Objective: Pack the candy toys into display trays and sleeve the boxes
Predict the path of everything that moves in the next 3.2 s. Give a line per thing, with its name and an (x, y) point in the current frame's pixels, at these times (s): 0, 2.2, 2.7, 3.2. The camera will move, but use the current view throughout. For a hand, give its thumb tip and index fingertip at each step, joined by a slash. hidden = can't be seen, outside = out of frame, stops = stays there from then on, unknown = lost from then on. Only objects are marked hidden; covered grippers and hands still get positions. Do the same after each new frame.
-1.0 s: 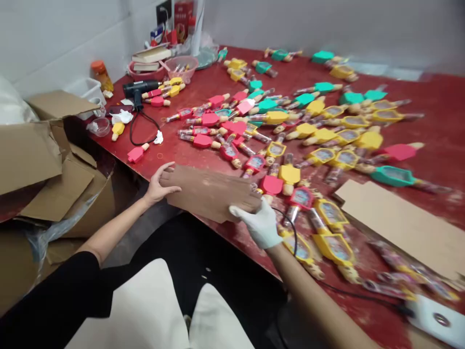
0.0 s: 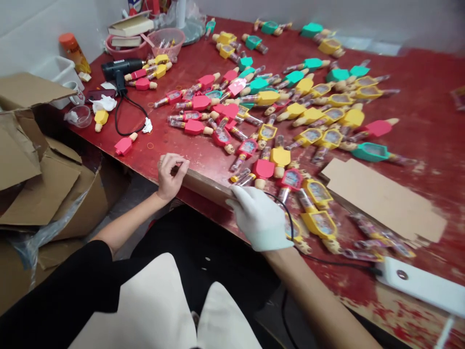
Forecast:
stack of brown cardboard inserts: (207, 187) (290, 219) (406, 187) (440, 213)
left hand: (194, 168)/(187, 168) (235, 246)/(235, 223) (287, 166)/(273, 152) (236, 189)/(242, 169)

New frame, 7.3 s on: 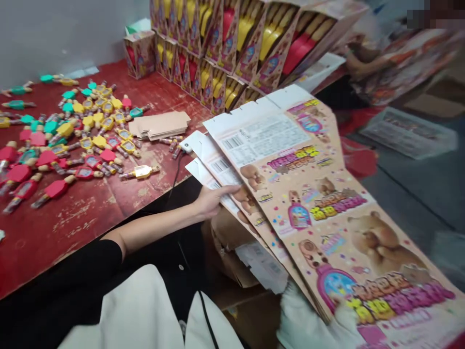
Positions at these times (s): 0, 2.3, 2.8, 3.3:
stack of flat printed box blanks: (312, 213) hidden (202, 148) (202, 148)
printed display box with white interior: hidden (184, 132) outside outside
left hand: (242, 188)/(234, 176) (113, 142)/(115, 135) unknown
right hand: (345, 295)/(350, 269) (204, 118)/(204, 127) unknown

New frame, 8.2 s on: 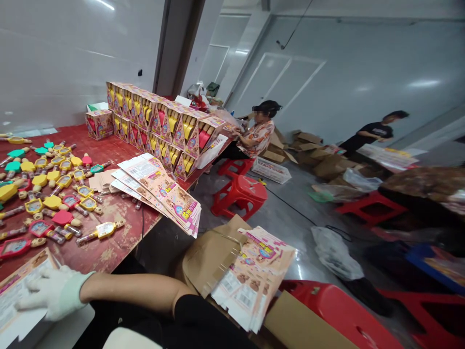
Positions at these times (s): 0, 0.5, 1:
printed display box with white interior: (25, 296) (28, 301) (8, 338)
right hand: (39, 302)/(17, 305) (41, 317)/(29, 315) (56, 328)/(35, 311)

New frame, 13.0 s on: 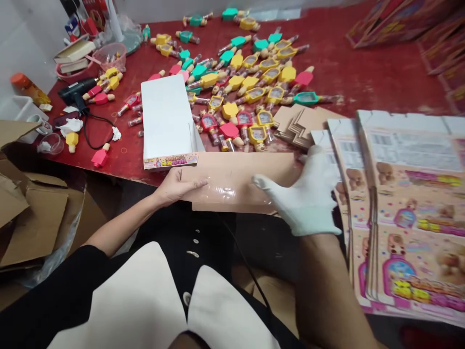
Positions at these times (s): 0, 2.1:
single brown cardboard insert: (240, 181) (220, 173)
left hand: (211, 184)/(207, 178) (215, 181)/(208, 165)

